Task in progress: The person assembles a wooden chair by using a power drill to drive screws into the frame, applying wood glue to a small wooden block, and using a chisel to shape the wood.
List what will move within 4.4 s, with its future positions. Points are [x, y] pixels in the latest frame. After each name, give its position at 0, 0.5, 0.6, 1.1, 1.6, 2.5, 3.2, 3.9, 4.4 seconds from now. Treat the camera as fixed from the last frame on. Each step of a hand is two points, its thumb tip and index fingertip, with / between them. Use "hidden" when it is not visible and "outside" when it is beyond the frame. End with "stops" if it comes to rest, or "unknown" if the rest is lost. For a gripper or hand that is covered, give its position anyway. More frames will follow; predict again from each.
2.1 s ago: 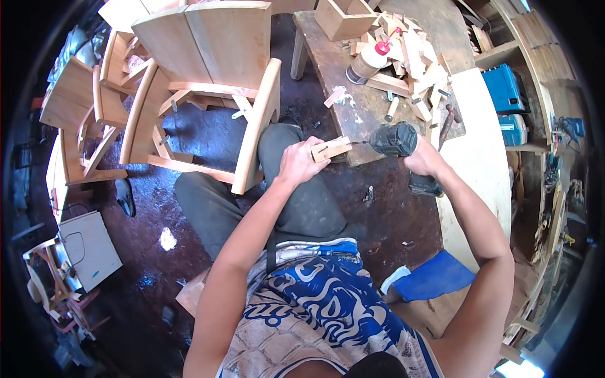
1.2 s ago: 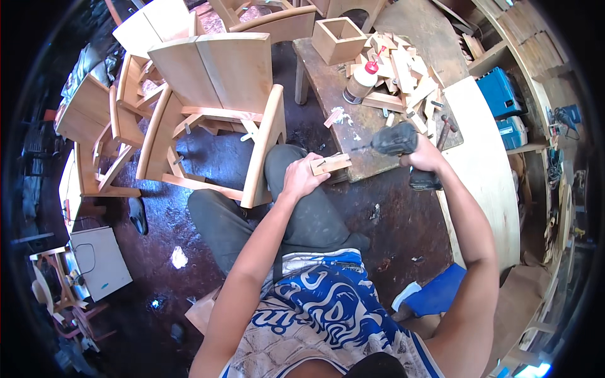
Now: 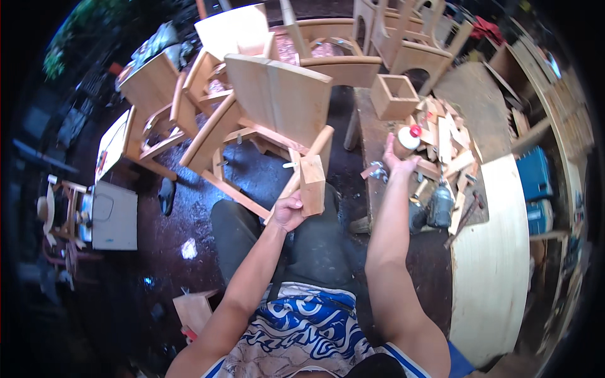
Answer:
small angled wooden block: [312, 184] [286, 194] [287, 196] [295, 206] [287, 213] [297, 218] [296, 216] [288, 202] [295, 207]
wood glue bottle with red cap: [406, 143] [401, 133] [396, 134] [480, 332] [307, 165] [330, 161] [308, 193] [322, 208] [336, 218]
left hand: [296, 203]/[316, 186] [268, 202]/[291, 188] [267, 205]/[294, 191] [271, 208]/[305, 204] [265, 217]/[291, 203] [272, 220]/[306, 215] [271, 216]/[306, 214] [266, 203]/[292, 190] [270, 204]/[303, 200]
right hand: [418, 156]/[393, 138] [417, 131]/[402, 121] [421, 130]/[404, 119] [472, 303]/[517, 246] [347, 163]/[336, 127] [369, 158]/[355, 125] [361, 205]/[355, 127] [368, 221]/[362, 148] [395, 219]/[376, 168]

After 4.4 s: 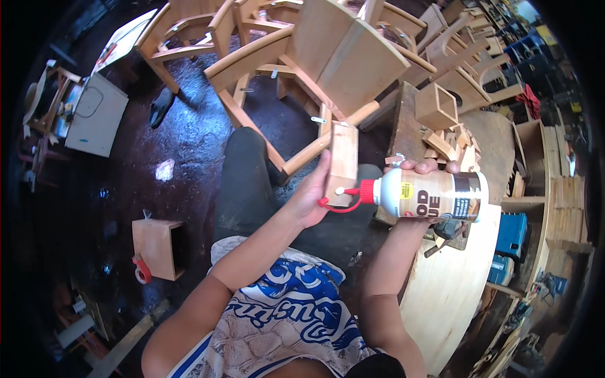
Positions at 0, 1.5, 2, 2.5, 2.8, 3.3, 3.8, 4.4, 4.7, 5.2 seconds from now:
small angled wooden block: [342, 164] [321, 162] [320, 160] [336, 177] [335, 177] [338, 179] [337, 181] [331, 178] [336, 177] [336, 179]
wood glue bottle with red cap: [427, 195] [432, 142] stops
thin flat wooden glue spreader: hidden hidden [408, 169] [376, 160] [356, 162] [360, 165] [363, 171] [381, 169] [369, 160] [362, 167]
left hand: [319, 150]/[350, 161] [301, 159]/[331, 169] [299, 158]/[331, 166] [311, 176]/[335, 181] [317, 185]/[335, 180] [319, 185]/[337, 179] [314, 185]/[336, 184] [305, 181]/[331, 184] [318, 183]/[338, 180] [316, 184]/[336, 180]
right hand: [449, 214]/[452, 167] [383, 160]/[389, 163] [409, 171]/[410, 174] [391, 180]/[392, 176] [375, 186]/[377, 180] [372, 188]/[376, 182] [376, 190]/[379, 185] [395, 190]/[397, 186] [386, 184]/[388, 180] [378, 186]/[382, 182]

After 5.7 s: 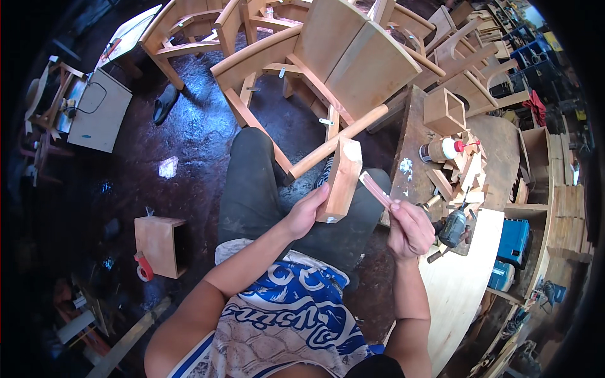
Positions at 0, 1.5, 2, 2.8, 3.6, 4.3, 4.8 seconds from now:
small angled wooden block: [341, 180] [360, 170] [350, 161] [346, 162] [338, 159] [360, 177] [348, 172]
thin flat wooden glue spreader: [376, 191] [374, 198] [376, 194] [380, 193] [391, 192] [378, 189] [373, 216]
left hand: [323, 185]/[344, 186] [340, 163]/[364, 166] [338, 163]/[360, 159] [332, 163]/[354, 155] [340, 181]/[349, 167] [358, 203]/[350, 178] [345, 192]/[336, 171]
right hand: [391, 207]/[394, 204] [386, 214]/[388, 212] [379, 214]/[385, 212] [381, 211]/[387, 209] [392, 213]/[400, 212] [379, 212]/[386, 210] [376, 231]/[383, 232]

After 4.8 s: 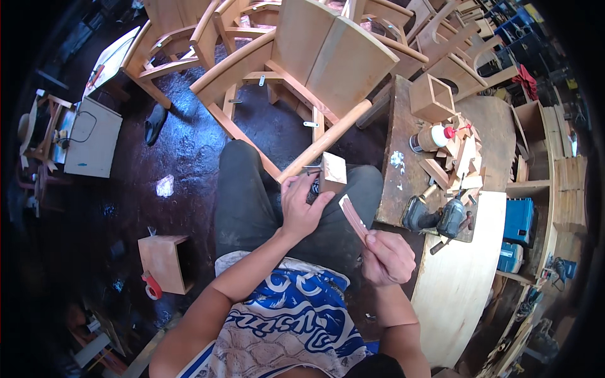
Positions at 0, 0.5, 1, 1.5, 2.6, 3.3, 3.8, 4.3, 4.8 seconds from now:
small angled wooden block: [332, 174] [342, 190] [307, 177] [251, 168] [233, 126] [186, 70] [172, 64] [166, 76] [181, 58]
thin flat wooden glue spreader: [354, 219] [355, 201] [410, 175] [403, 176] [394, 160] stops
wooden armchair frame without seat: [293, 94] [293, 94] [293, 94] [293, 94] [293, 94] [294, 92] [282, 93] [294, 104] [303, 112]
left hand: [331, 195]/[320, 175] [337, 212]/[331, 187] [307, 203]/[311, 183] [246, 186]/[257, 170] [228, 137]/[234, 127] [185, 71]/[191, 64] [170, 65]/[177, 59] [160, 81]/[166, 70] [173, 62]/[182, 51]
right hand: [363, 233]/[369, 233] [364, 219]/[370, 217] [413, 193]/[414, 189] [405, 186]/[406, 183] [389, 161]/[398, 156] [382, 48]/[389, 43] [348, 66]/[354, 53] [381, 118]/[392, 99] [383, 159]/[401, 141]

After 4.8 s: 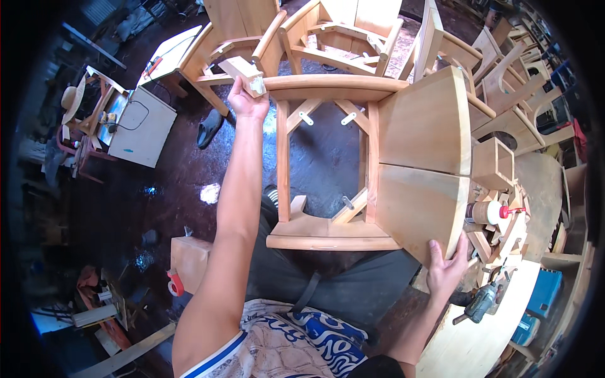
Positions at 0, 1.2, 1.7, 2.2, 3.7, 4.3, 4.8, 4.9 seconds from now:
small angled wooden block: [244, 76] [280, 52] [283, 58] [281, 61] [253, 74] [240, 93] [295, 173] [291, 172]
wooden armchair frame without seat: [367, 163] [363, 154] [360, 153] [355, 147] [340, 143] [326, 131] stops
left hand: [234, 78]/[245, 67] [284, 52]/[286, 62] [276, 61]/[279, 70] [276, 62]/[279, 71] [252, 79]/[257, 83] [232, 100]/[238, 101] [287, 181]/[293, 182] [287, 181]/[292, 181]
right hand: [437, 241]/[458, 225] [438, 227]/[460, 209] [425, 199]/[443, 183] [309, 111]/[307, 104] [358, 242]/[381, 211] [425, 292]/[440, 277] [417, 309]/[428, 285] [413, 306]/[425, 286]

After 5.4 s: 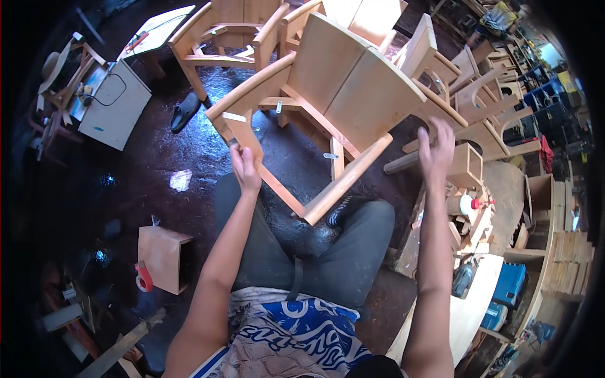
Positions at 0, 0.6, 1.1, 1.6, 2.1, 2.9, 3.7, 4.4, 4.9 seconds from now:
small angled wooden block: [243, 137] [194, 105] [244, 67] [251, 64] [302, 43] [354, 53] [314, 45] [310, 55] [320, 70]
wooden armchair frame without seat: [314, 123] [313, 126] [344, 139] [351, 151] [367, 154] [363, 153] [352, 148] [350, 147] [353, 156]
left hand: [244, 146]/[248, 144] [198, 109]/[206, 105] [236, 69]/[249, 63] [243, 66]/[253, 59] [297, 41]/[307, 38] [352, 51]/[346, 61] [307, 45]/[304, 55] [303, 57]/[296, 63] [311, 74]/[304, 81]
right hand: [421, 131]/[430, 122] [398, 96]/[416, 79] [425, 153]/[449, 133] [430, 198]/[460, 180] [418, 218]/[447, 203] [418, 224]/[449, 210] [427, 218]/[458, 201] [428, 210]/[452, 190] [433, 217]/[457, 202]

